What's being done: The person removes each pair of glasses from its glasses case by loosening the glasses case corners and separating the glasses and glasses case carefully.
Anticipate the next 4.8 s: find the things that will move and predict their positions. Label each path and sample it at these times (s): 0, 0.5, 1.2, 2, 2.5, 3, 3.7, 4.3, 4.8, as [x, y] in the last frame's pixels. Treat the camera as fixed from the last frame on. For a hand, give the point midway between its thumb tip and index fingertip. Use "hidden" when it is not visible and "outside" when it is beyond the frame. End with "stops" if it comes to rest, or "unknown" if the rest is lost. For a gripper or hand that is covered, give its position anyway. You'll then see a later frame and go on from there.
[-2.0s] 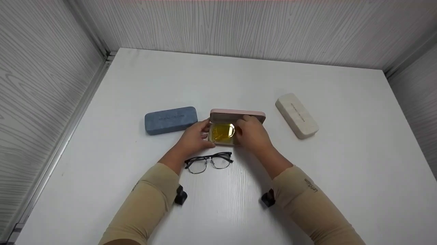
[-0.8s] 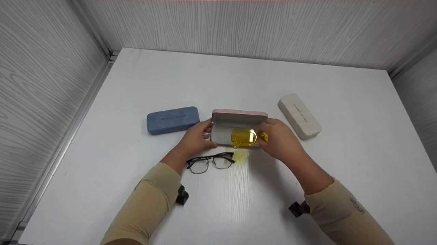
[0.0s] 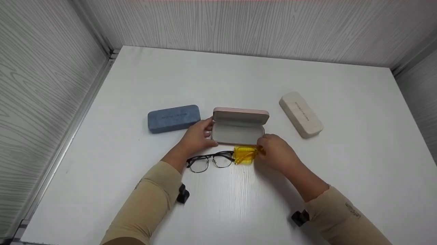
right hand: [257, 147] [256, 150] [262, 130] [261, 111] [260, 114] [258, 114] [257, 120] [257, 122] [256, 126]

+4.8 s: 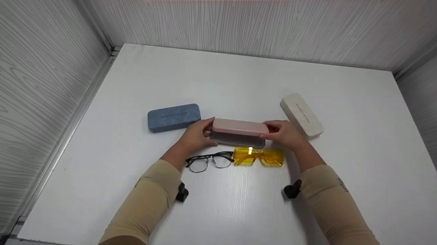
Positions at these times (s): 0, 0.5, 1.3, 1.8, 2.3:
pink glasses case: [239, 133] [239, 133] [239, 133] [240, 132] [244, 119]
left hand: [213, 127] [214, 127] [215, 128] [216, 129] [219, 113]
right hand: [256, 127] [255, 132] [256, 133] [256, 131] [261, 117]

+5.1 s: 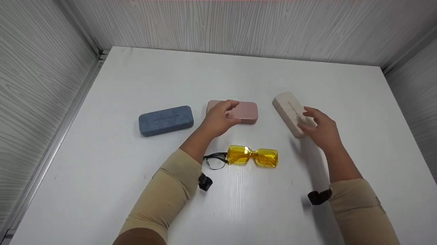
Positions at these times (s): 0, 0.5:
left hand: [237, 108] [257, 113]
right hand: [297, 113] [301, 122]

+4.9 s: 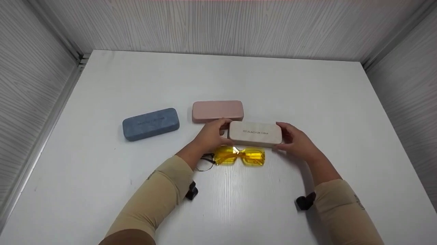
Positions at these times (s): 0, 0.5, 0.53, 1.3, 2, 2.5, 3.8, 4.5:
right hand: [270, 132] [269, 133] [269, 133] [270, 132] [271, 130] [273, 125] [280, 110] [258, 127]

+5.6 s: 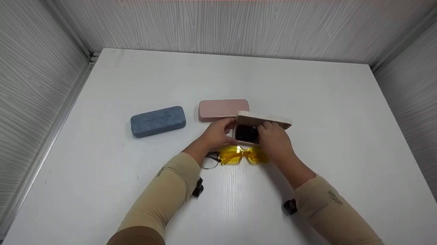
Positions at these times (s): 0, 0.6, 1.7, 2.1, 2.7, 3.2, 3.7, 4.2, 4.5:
black sunglasses: [257, 135] [259, 134] [245, 163] [244, 171] stops
right hand: [258, 130] [261, 127] [247, 156] [243, 162] [245, 165] [246, 166] [258, 141] [282, 114] [283, 114]

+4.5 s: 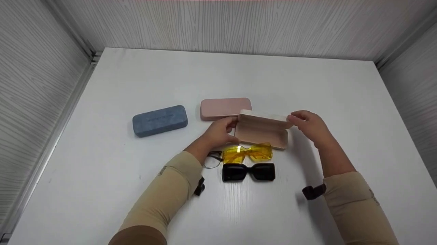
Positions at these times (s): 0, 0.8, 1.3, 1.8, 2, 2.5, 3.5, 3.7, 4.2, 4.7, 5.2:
right hand: [285, 113] [280, 119] [281, 121] [280, 121] [280, 120] [279, 123] [278, 130] [278, 130] [277, 130] [278, 130] [282, 128]

